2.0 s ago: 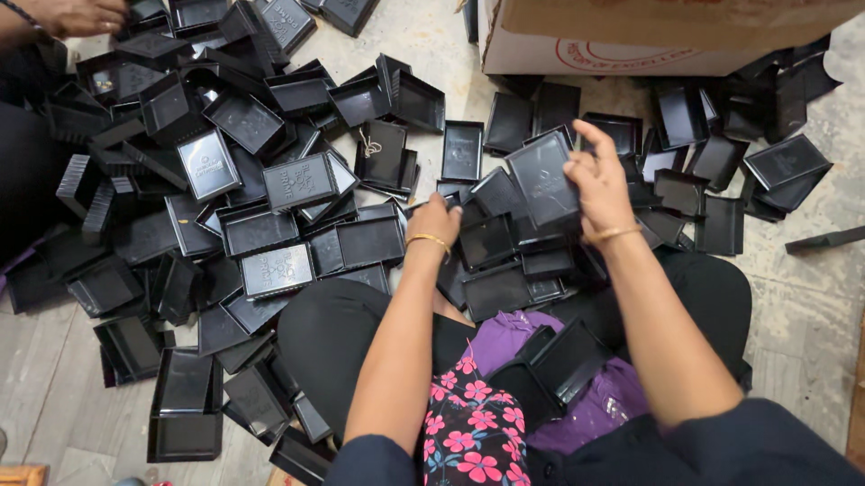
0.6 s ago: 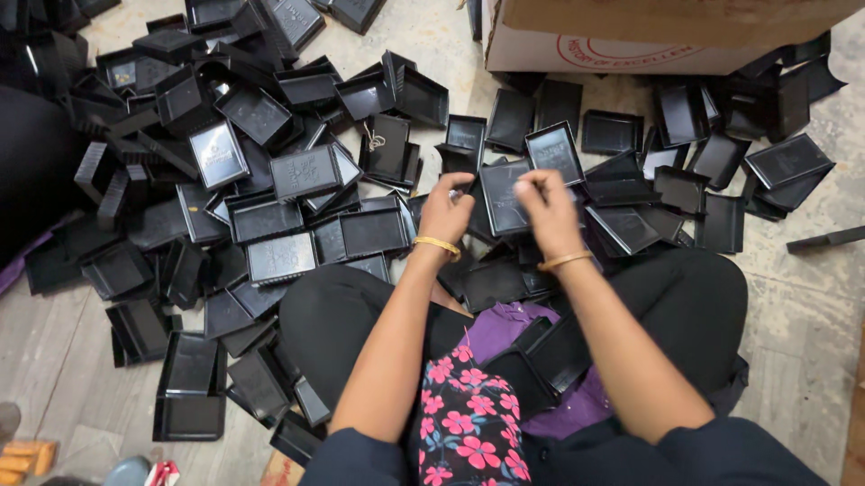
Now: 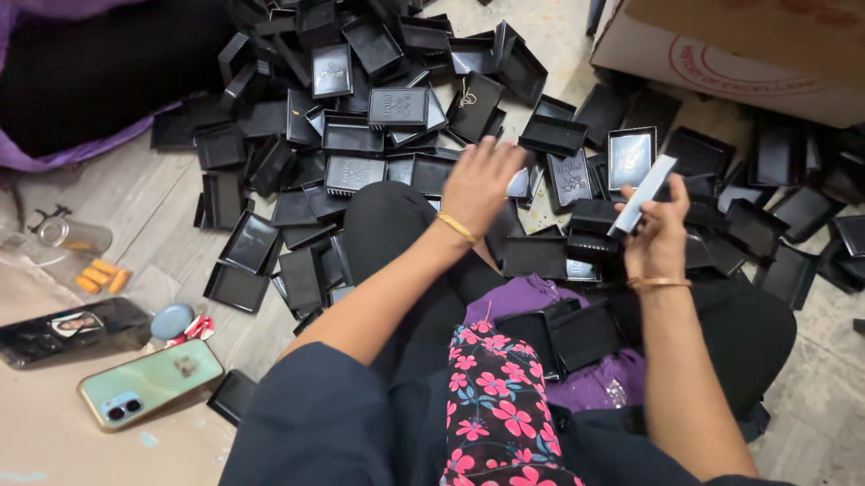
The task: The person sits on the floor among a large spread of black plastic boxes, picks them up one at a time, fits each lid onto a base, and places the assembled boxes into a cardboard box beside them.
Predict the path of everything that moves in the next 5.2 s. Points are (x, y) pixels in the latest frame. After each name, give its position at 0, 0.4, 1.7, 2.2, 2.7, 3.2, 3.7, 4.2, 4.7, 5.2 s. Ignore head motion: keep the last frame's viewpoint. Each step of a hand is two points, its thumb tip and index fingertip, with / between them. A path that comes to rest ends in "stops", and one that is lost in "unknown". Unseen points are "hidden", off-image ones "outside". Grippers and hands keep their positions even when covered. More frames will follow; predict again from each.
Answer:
black plastic box lid: (645, 193) (661, 192) (561, 202) (545, 195) hidden hidden hidden hidden hidden hidden
black plastic box base: hidden hidden (547, 222) (530, 215) hidden hidden hidden hidden hidden hidden
black plastic box base: hidden hidden (499, 174) (499, 174) (499, 174) (497, 170) (521, 209) (524, 204) (527, 215) hidden
black plastic box lid: hidden hidden hidden hidden hidden (562, 231) (538, 208) (538, 203) (536, 209) hidden
left hand: (504, 170)/(515, 141) (250, 67)/outside (541, 150)/(568, 152) (501, 133)/(500, 161) (489, 184)/(488, 180) (518, 216)/(525, 195) (525, 161)/(547, 160) (521, 159)/(544, 159) (520, 164)/(511, 177) (520, 193)/(513, 194)
right hand: (648, 207)/(662, 174) (680, 210)/(669, 170) (560, 227)/(576, 187) (539, 226)/(547, 207) (677, 137)/(663, 139) (594, 221)/(587, 207) (525, 227)/(547, 209) (520, 226)/(548, 191) (534, 230)/(536, 222) (783, 80)/(750, 68)

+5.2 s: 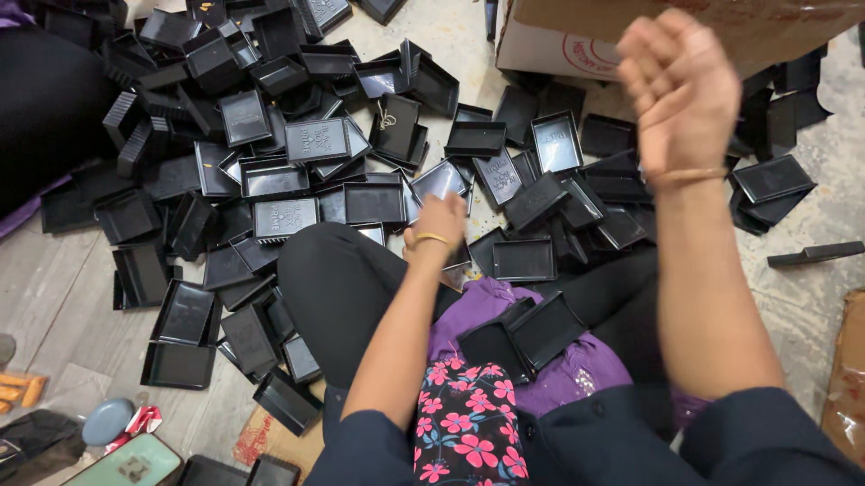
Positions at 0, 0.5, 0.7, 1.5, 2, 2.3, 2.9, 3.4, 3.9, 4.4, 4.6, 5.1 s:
black plastic box base: (439, 185) (440, 172) (417, 169) (453, 209) (459, 211) (448, 221) hidden hidden hidden hidden hidden hidden
black plastic box lid: (535, 201) (535, 201) (506, 179) (484, 196) (469, 203) (448, 206) hidden hidden hidden hidden hidden hidden
black plastic box base: hidden hidden hidden hidden hidden (460, 198) (460, 198) (455, 214) (459, 210) (487, 195) (481, 196) (469, 209)
black plastic box lid: hidden hidden hidden hidden hidden hidden hidden hidden (562, 202) (541, 198) (506, 209) (485, 218)
left hand: (461, 199)/(455, 201) (426, 178)/(392, 152) (397, 176)/(378, 154) (427, 170)/(460, 166) (437, 170)/(468, 168) (394, 179)/(425, 195) (384, 177)/(403, 169) (433, 186)/(424, 181) (455, 199)/(441, 184) (474, 189)/(473, 168) (481, 204)/(481, 184) (450, 175)/(478, 177)
right hand: (664, 61)/(635, 54) (492, 240)/(488, 229) (463, 223)/(458, 192) (472, 222)/(498, 193) (469, 233)/(480, 204) (466, 246)/(487, 221) (521, 128)/(517, 122) (479, 226)/(482, 210) (587, 205)/(581, 190) (541, 231)/(565, 211) (494, 245)/(526, 206) (480, 249)/(499, 211)

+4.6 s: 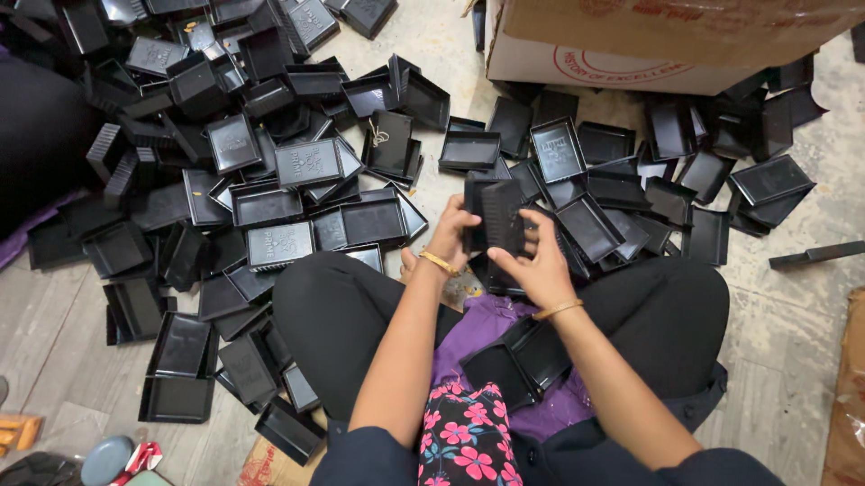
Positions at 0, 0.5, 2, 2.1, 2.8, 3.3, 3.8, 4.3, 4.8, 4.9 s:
black plastic box base: (477, 213) (466, 227) hidden hidden hidden hidden hidden hidden hidden hidden
black plastic box lid: (503, 219) (482, 228) hidden hidden hidden hidden hidden hidden hidden hidden
black plastic box base: (372, 223) (372, 223) (472, 200) (473, 184) (412, 186) (421, 207) (455, 219) (457, 200) (461, 209) (456, 201)
black plastic box lid: hidden hidden (534, 228) (530, 227) (507, 236) (466, 190) (464, 219) (461, 197) (586, 173) hidden
left hand: (477, 214)/(477, 194) (445, 186)/(474, 187) (461, 221)/(443, 176) (458, 212)/(437, 158) (347, 177)/(390, 142) (378, 176)/(411, 171) (426, 176)/(459, 178) (415, 176)/(424, 195) (441, 200)/(426, 173) (423, 193)/(418, 168)
right hand: (493, 257)/(523, 215) (479, 261)/(496, 221) (523, 256)/(518, 243) (523, 245)/(519, 234) (516, 230)/(530, 204) (461, 227)/(478, 195) (472, 257)/(477, 230) (497, 206)/(508, 200) (567, 162)/(581, 148) (544, 158)/(564, 144)

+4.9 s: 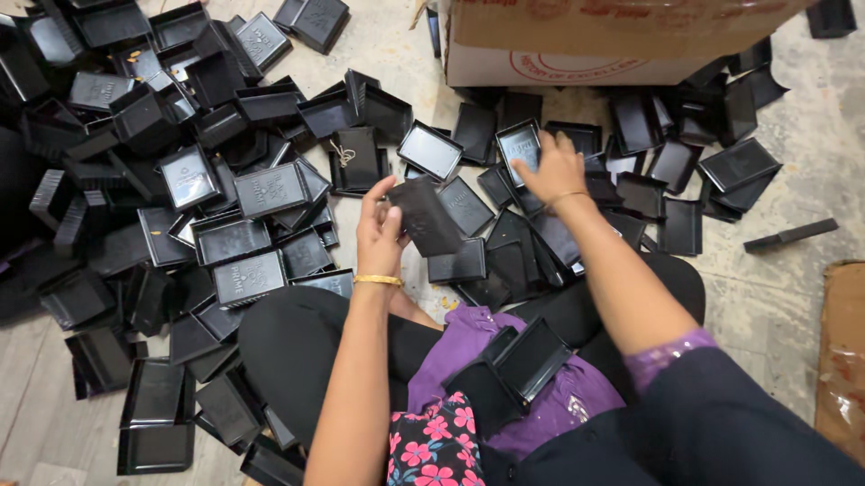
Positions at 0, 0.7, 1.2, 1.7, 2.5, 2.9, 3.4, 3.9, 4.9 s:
black plastic box base: (426, 216) (432, 237) (434, 226) (422, 239) hidden hidden hidden hidden hidden
black plastic box lid: (519, 151) (447, 210) (443, 219) (424, 230) hidden hidden hidden hidden hidden
black plastic box base: (465, 207) (465, 207) (465, 207) (465, 207) (428, 222) (431, 225) (440, 228) (423, 243) hidden
black plastic box lid: hidden hidden hidden hidden (435, 159) (464, 223) (458, 223) (431, 236) hidden
black plastic box base: hidden hidden hidden hidden hidden hidden hidden (459, 215) (371, 193)
left hand: (395, 206)/(388, 181) (399, 188)/(437, 187) (406, 187)/(440, 184) (368, 198)/(402, 214) (450, 230)/(414, 194) (405, 186)/(444, 184) (420, 191)/(452, 187) (377, 198)/(408, 213) (346, 197)/(354, 179)
right hand: (516, 158)/(535, 141) (462, 238)/(475, 213) (445, 255)/(459, 217) (439, 268)/(461, 239) (445, 204)/(442, 171) (464, 232)/(481, 188) (450, 246)/(475, 210) (445, 273)/(467, 250) (477, 221)/(506, 179)

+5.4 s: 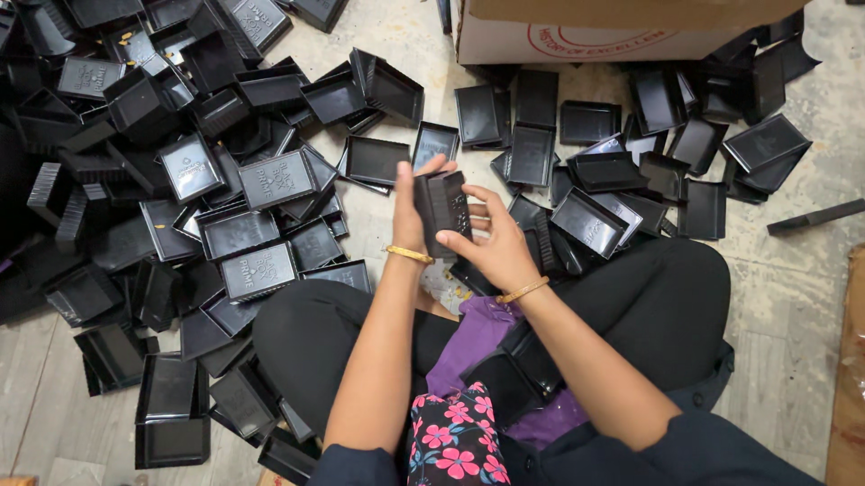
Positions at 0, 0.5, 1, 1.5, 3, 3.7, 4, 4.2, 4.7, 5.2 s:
black plastic box base: (430, 216) (451, 226) hidden hidden hidden hidden hidden hidden hidden hidden
black plastic box base: (374, 161) (374, 161) (374, 161) (319, 188) (477, 237) (477, 254) hidden hidden hidden hidden
black plastic box lid: hidden hidden hidden (374, 174) (487, 234) (484, 238) outside hidden hidden hidden
black plastic box base: (435, 146) (435, 146) (435, 146) (435, 146) (435, 146) (435, 146) (435, 146) (453, 159) (411, 175) (461, 220)
black plastic box lid: (477, 115) (477, 115) (477, 115) (477, 115) (477, 115) (477, 115) (477, 115) (477, 115) (460, 169) (468, 208)
left hand: (399, 167)/(441, 159) (419, 165)/(426, 190) (424, 201)/(420, 200) (293, 190)/(277, 166) (465, 185)/(492, 178) (458, 182)/(450, 200) (473, 192)/(471, 193) (466, 222)/(454, 209) (373, 174)/(398, 158) (429, 174)/(457, 165)
right hand: (443, 241)/(464, 189) (479, 224)/(466, 223) (686, 6)/(638, 6) (392, 223)/(382, 194) (477, 255)/(504, 208) (485, 253)/(491, 235) (676, 79)/(647, 73) (512, 70)/(513, 75) (467, 199)/(479, 161) (464, 250)/(477, 211)

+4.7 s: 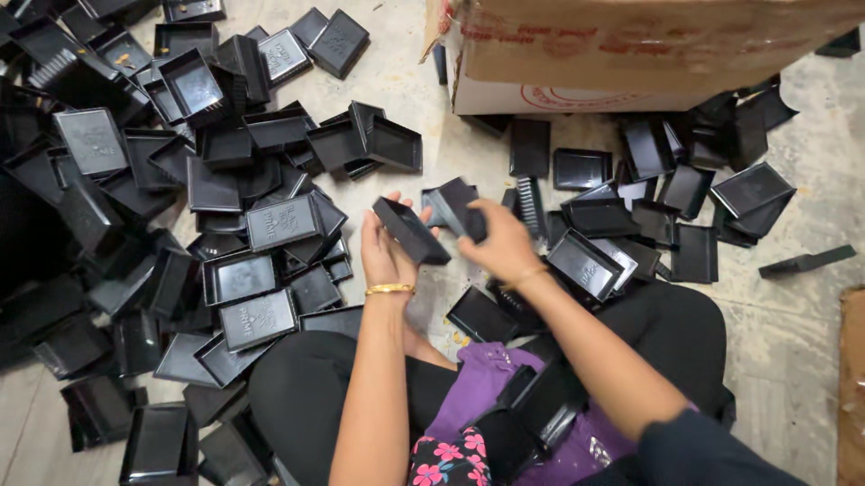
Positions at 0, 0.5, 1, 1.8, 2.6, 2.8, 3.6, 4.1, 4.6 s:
black plastic box base: (409, 229) (451, 260) (446, 264) hidden hidden hidden hidden hidden hidden
black plastic box lid: (457, 209) (465, 248) (449, 247) hidden hidden hidden hidden hidden hidden
black plastic box base: hidden (474, 227) (474, 227) (476, 222) (454, 258) (463, 270) hidden hidden hidden
black plastic box lid: hidden (520, 211) (520, 211) (548, 185) (461, 242) (466, 247) hidden hidden hidden
black plastic box base: hidden (439, 201) (439, 201) (439, 201) (439, 201) (439, 201) (477, 235) (447, 252) (449, 253)
black plastic box lid: hidden hidden hidden hidden hidden hidden (544, 250) (475, 235) (459, 247)
left hand: (370, 214)/(395, 198) (426, 214)/(454, 205) (397, 214)/(422, 225) (457, 242)/(454, 194) (430, 210)/(456, 206) (420, 206)/(428, 221) (472, 242)/(466, 226) (413, 210)/(453, 200) (423, 209)/(452, 214)
right hand: (463, 237)/(475, 201) (461, 290)/(474, 251) (460, 281)/(484, 262) (537, 200)/(568, 163) (475, 264)/(472, 246) (476, 279)/(481, 259) (521, 257)/(542, 211) (494, 256)/(511, 243) (479, 278)/(476, 263)

